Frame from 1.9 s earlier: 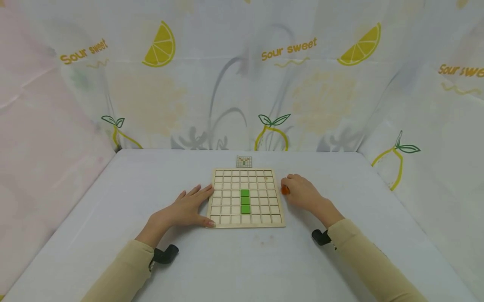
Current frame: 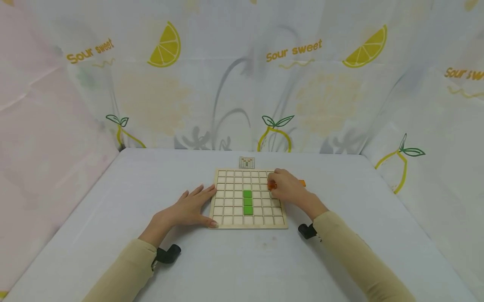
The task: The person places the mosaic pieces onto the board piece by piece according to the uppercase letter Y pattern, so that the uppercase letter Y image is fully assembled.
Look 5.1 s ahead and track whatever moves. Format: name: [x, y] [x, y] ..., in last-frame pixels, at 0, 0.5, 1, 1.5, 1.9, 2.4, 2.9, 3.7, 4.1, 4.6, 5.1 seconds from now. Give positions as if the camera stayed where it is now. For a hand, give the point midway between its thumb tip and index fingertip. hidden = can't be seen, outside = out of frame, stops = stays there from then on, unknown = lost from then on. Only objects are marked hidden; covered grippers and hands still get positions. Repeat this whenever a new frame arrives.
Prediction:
orange square mosaic tile: [271, 185] [264, 182] [258, 182] [251, 181] [244, 181] [235, 180] [231, 179] stops
right hand: [270, 189] [262, 186] [255, 185] [247, 185] [241, 184] [232, 183] [227, 181] [224, 181] [224, 182] [227, 181] [230, 183]

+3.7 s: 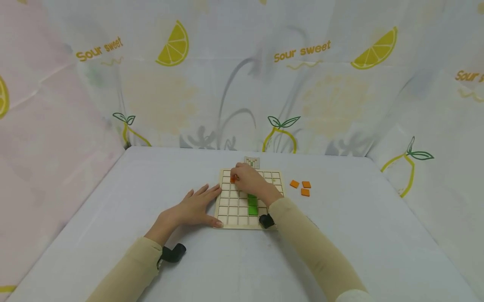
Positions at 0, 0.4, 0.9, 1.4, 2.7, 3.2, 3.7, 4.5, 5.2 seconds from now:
right hand: [229, 181] [230, 182] [232, 181] [235, 183] [260, 186] [268, 186] [276, 182] [287, 182] [290, 184]

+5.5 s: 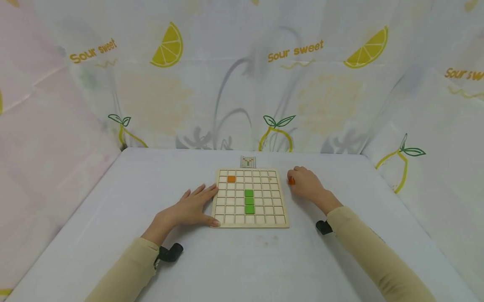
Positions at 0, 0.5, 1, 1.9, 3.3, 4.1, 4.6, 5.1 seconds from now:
orange square mosaic tile: [291, 180] [291, 181] [289, 181] [281, 182] [264, 183] [252, 182] [247, 183] [242, 184]
right hand: [287, 183] [288, 184] [285, 184] [277, 185] [260, 187] [248, 187] [243, 187] [238, 189]

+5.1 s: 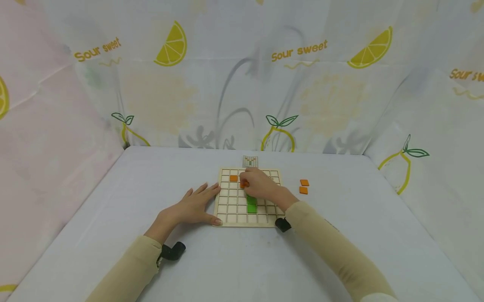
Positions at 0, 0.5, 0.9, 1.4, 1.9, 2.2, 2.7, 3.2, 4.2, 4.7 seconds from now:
right hand: [241, 188] [237, 189] [238, 189] [240, 187] [243, 187] [249, 187] [257, 186] [264, 188] [282, 191] [290, 192]

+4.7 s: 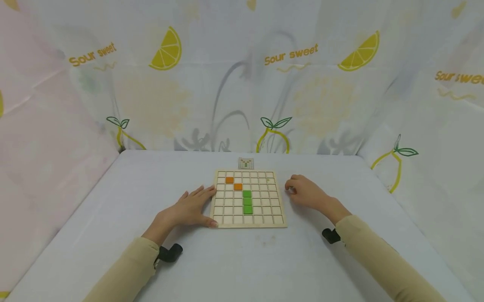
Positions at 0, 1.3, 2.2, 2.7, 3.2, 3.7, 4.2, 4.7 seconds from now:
orange square mosaic tile: hidden [304, 190] [308, 190] [303, 189] [297, 187] [292, 184] [284, 182] [276, 182]
right hand: [285, 193] [299, 192] [304, 194] [299, 192] [295, 192] [287, 188] [280, 187] [273, 187]

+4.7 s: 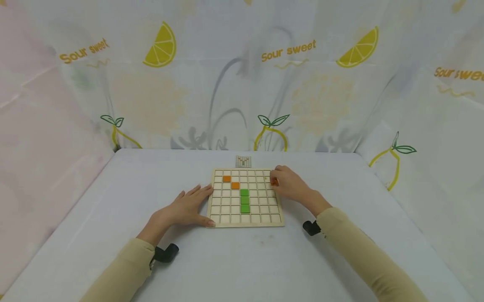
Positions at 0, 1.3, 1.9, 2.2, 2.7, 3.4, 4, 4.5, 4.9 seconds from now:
orange square mosaic tile: [274, 181] [256, 182] [253, 184] stops
right hand: [271, 186] [252, 188] [248, 188] [248, 189] [248, 188] [253, 188] [260, 187] [267, 185] [274, 185]

